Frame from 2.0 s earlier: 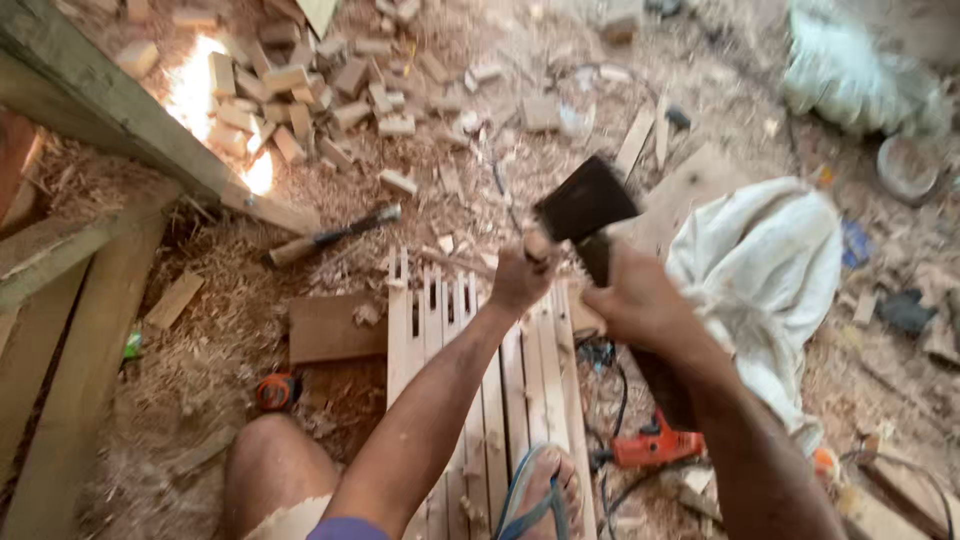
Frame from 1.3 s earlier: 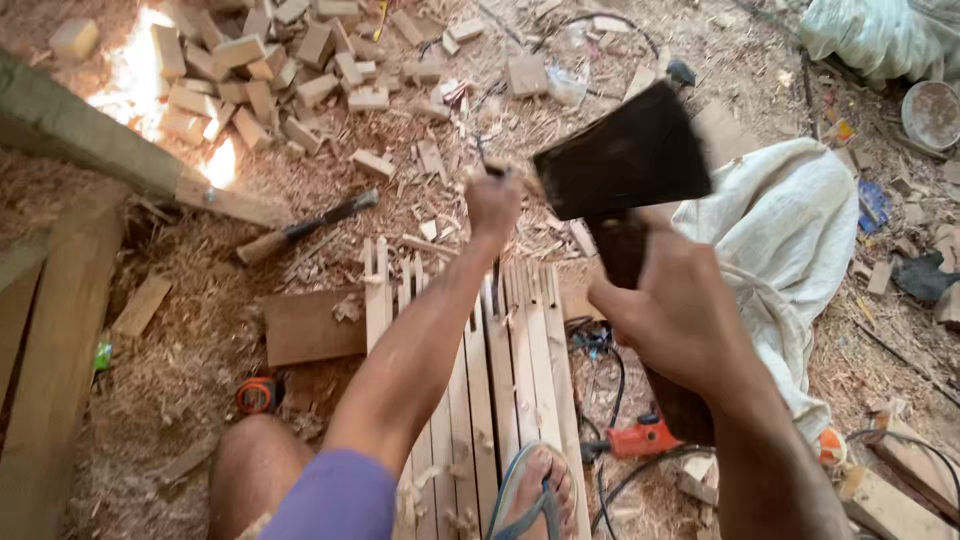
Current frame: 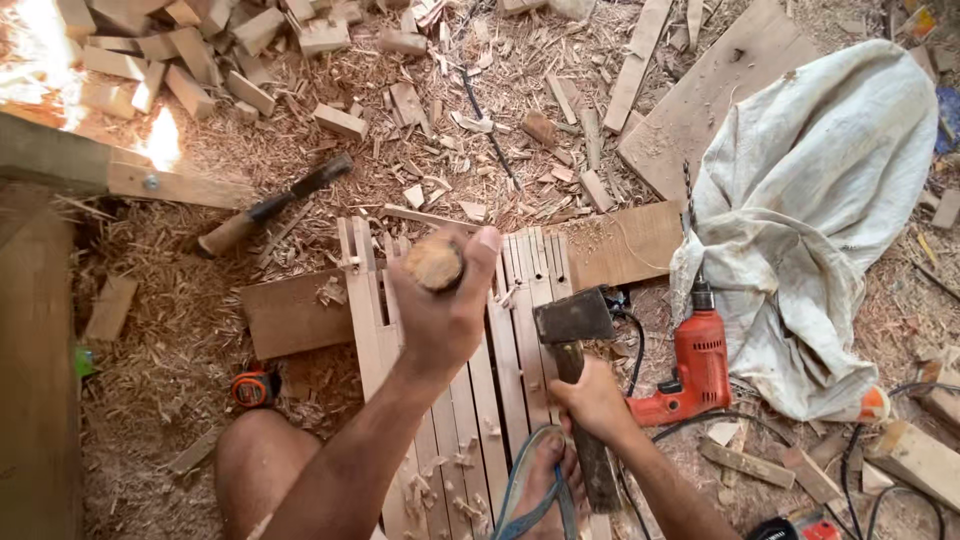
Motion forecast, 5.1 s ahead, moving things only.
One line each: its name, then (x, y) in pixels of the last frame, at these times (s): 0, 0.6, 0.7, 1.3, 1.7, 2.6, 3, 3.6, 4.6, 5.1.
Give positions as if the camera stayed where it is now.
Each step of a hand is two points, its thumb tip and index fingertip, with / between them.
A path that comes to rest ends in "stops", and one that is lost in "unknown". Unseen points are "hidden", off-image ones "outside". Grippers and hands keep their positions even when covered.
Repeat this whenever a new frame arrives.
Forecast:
hatchet with dark head and wooden handle: (570, 348) (569, 334) (568, 335) (569, 333) (804, 450) (691, 475) (621, 348) (627, 374) (954, 462) outside
chisel with round wooden handle: (441, 270) (456, 240) (453, 240) (485, 278) (524, 336) (525, 326) (507, 198) (438, 295) (528, 224) (530, 223)
left hand: (492, 254)/(490, 280) (490, 212)/(489, 237) (488, 206)/(489, 224) (521, 243)/(512, 283) (556, 301)/(537, 326) (569, 327)/(542, 326) (545, 192)/(535, 206) (498, 264)/(498, 294) (557, 202)/(548, 227) (564, 206)/(555, 218)
right hand: (556, 384)/(562, 390) (552, 372)/(560, 382) (552, 373)/(561, 382) (555, 371)/(562, 381) (638, 403)/(650, 404) (588, 405)/(605, 388) (594, 380)/(602, 398) (601, 402)/(605, 396) (736, 379)/(738, 379) (781, 399)/(784, 369)

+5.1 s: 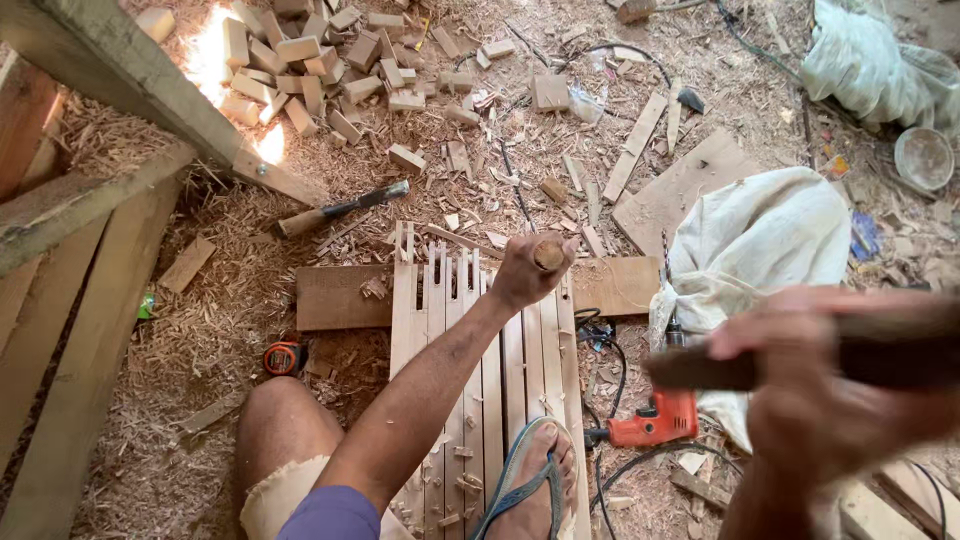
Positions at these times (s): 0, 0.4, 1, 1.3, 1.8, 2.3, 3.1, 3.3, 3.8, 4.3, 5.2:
hatchet with dark head and wooden handle: (855, 353) (652, 262) (649, 251) (564, 224) (644, 139) (623, 149) (559, 151) (549, 194) (595, 371) (576, 364) (579, 189)
chisel with round wooden handle: (546, 258) (542, 247) (521, 193) (530, 249) (524, 218) (514, 214) (509, 221) (502, 257) (496, 233) (485, 227) (511, 240)
left hand: (574, 247)/(565, 258) (579, 245)/(551, 257) (549, 185)/(549, 199) (563, 241)/(559, 243) (550, 209)/(548, 225) (535, 198)/(536, 210) (533, 203)/(534, 216) (521, 210)/(524, 219) (527, 213)/(522, 236) (512, 211)/(508, 228) (537, 180)/(542, 187)
right hand: (718, 331)/(723, 328) (621, 306)/(639, 318) (625, 295)/(641, 284) (581, 261)/(602, 265) (596, 193)/(606, 193) (586, 184)/(593, 177) (553, 185)/(565, 190) (559, 236)/(565, 226) (575, 397)/(582, 396) (561, 397)/(568, 397) (592, 243)/(597, 219)

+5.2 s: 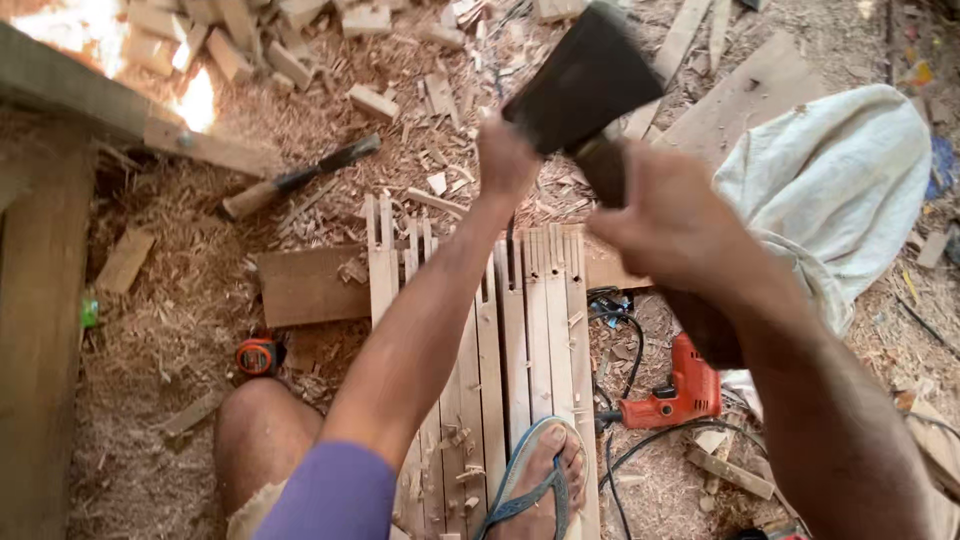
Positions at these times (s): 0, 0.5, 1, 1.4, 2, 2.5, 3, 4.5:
hatchet with dark head and wooden handle: (597, 147) (551, 111) (551, 119) (531, 115) (536, 126) (592, 304) (569, 343) (565, 304)
chisel with round wooden handle: (510, 202) (507, 202) (508, 212) (510, 195) (514, 205) (504, 181) (435, 246) (513, 265)
left hand: (542, 122)/(548, 132) (530, 121)/(527, 141) (535, 137)/(527, 161) (536, 154)/(537, 162) (533, 159)/(536, 172) (528, 138)/(528, 150) (467, 206)/(468, 237) (564, 273)/(563, 271)
right hand: (612, 222)/(620, 186) (562, 163)/(576, 156) (572, 163)/(584, 159) (556, 169)/(561, 162) (559, 179)/(565, 176) (578, 338)/(584, 336) (554, 381)/(560, 371) (580, 349)/(590, 333)

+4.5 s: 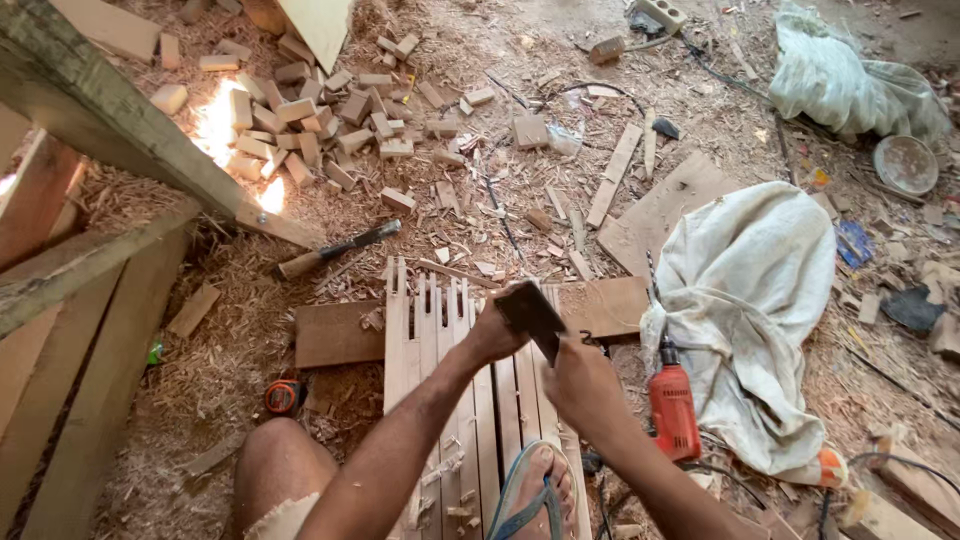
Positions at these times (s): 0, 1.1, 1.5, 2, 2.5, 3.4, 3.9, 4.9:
hatchet with dark head and wooden handle: (542, 330) (556, 389) (586, 420) (594, 430) (611, 445) (555, 352) (548, 352) (645, 409)
chisel with round wooden handle: (502, 312) (510, 341) (511, 387) (501, 312) (476, 306) (510, 325) (502, 290) (497, 300)
left hand: (544, 316)/(543, 316) (539, 317)/(522, 330) (538, 388)/(514, 394) (533, 306)/(514, 329) (508, 288)/(498, 314) (555, 326)/(543, 324) (536, 279)/(524, 295) (530, 285)/(514, 309)
right hand: (556, 366)/(564, 354) (550, 419)/(570, 407) (563, 444)/(575, 429) (574, 452)/(586, 435) (585, 466)/(590, 466) (557, 388)/(575, 369) (545, 383)/(561, 369) (606, 427)/(615, 442)

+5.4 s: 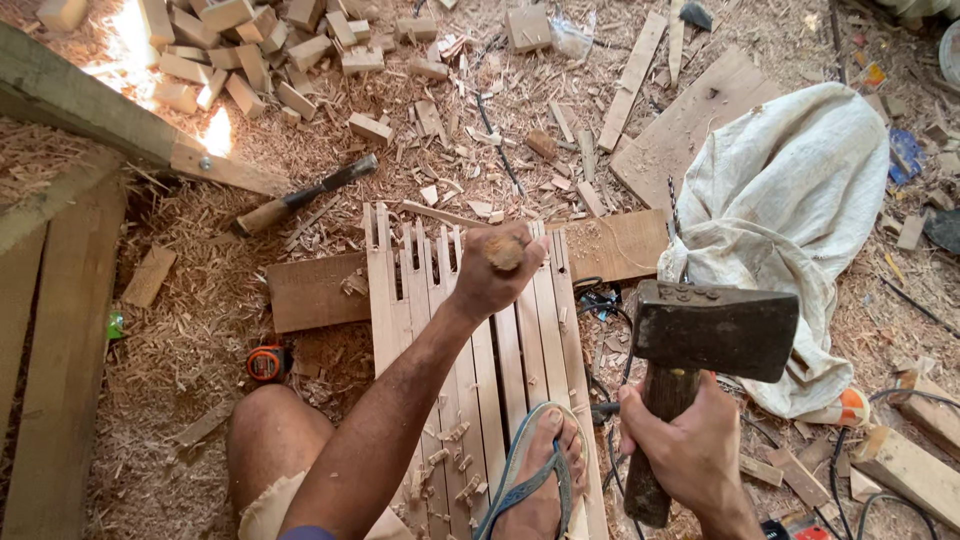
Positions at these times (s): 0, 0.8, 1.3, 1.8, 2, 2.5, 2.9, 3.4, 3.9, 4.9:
hatchet with dark head and wooden handle: (675, 372) (778, 428) (858, 438) (593, 318) (621, 350) (648, 341) (652, 351) (759, 402) (809, 434) (630, 354)
chisel with round wooden handle: (504, 256) (518, 270) (522, 260) (502, 178) (506, 350) (505, 233) (496, 254) (531, 278) (532, 279) (513, 314)
left hand: (543, 241)/(525, 266) (554, 258)/(540, 279) (550, 249)/(536, 262) (532, 178)/(522, 199) (547, 366)/(530, 384) (535, 224)/(520, 248) (537, 244)/(517, 264) (558, 267)/(542, 288) (558, 274)/(542, 280) (544, 267)/(526, 291)
right hand: (628, 390)/(630, 409) (630, 373)/(630, 391) (665, 345)/(656, 350) (581, 357)/(593, 332) (596, 383)/(601, 372) (613, 376)/(630, 370) (613, 385)/(630, 384) (629, 375)/(635, 381) (636, 362)/(653, 325) (604, 385)/(611, 398)

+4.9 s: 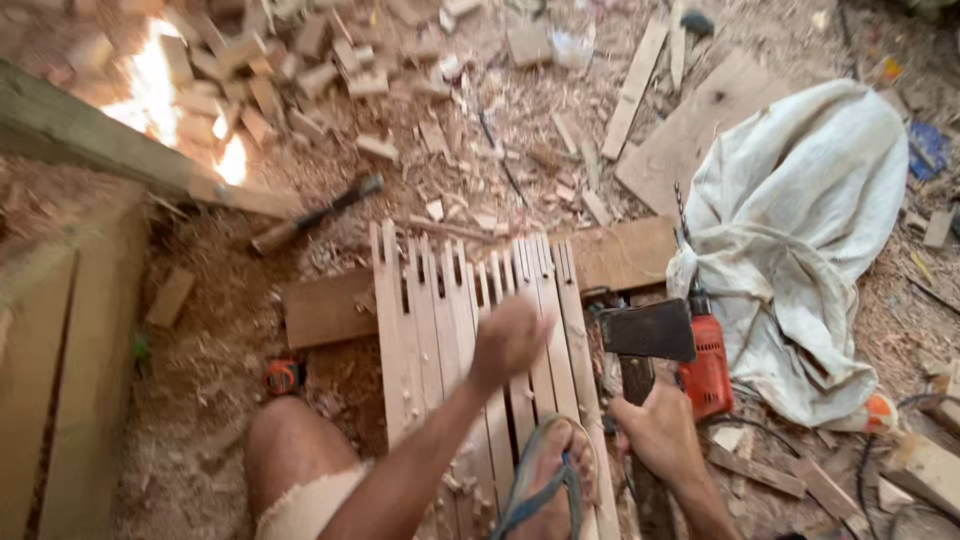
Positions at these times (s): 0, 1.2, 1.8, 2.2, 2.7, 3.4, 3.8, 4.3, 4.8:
hatchet with dark head and wooden handle: (639, 364) (597, 392) (585, 411) (613, 426) (606, 438) (669, 368) (702, 289) (762, 203) (558, 205)
chisel with round wooden handle: (518, 327) (511, 308) (516, 347) (517, 361) (406, 187) (464, 217) (504, 215) (518, 213) (505, 223)
left hand: (547, 280)/(530, 304) (547, 292)/(530, 307) (541, 383)/(551, 375) (536, 401)/(539, 394) (475, 205)/(463, 226) (504, 198)/(494, 223) (533, 194)/(528, 219) (548, 202)/(539, 226) (534, 173)/(535, 181)
right hand: (613, 397)/(621, 409) (572, 418)/(590, 406) (568, 443)/(578, 442) (592, 464)/(592, 463) (579, 459)/(587, 459) (638, 398)/(655, 396) (659, 327)/(680, 328) (689, 258)/(705, 276) (585, 257)/(594, 224)

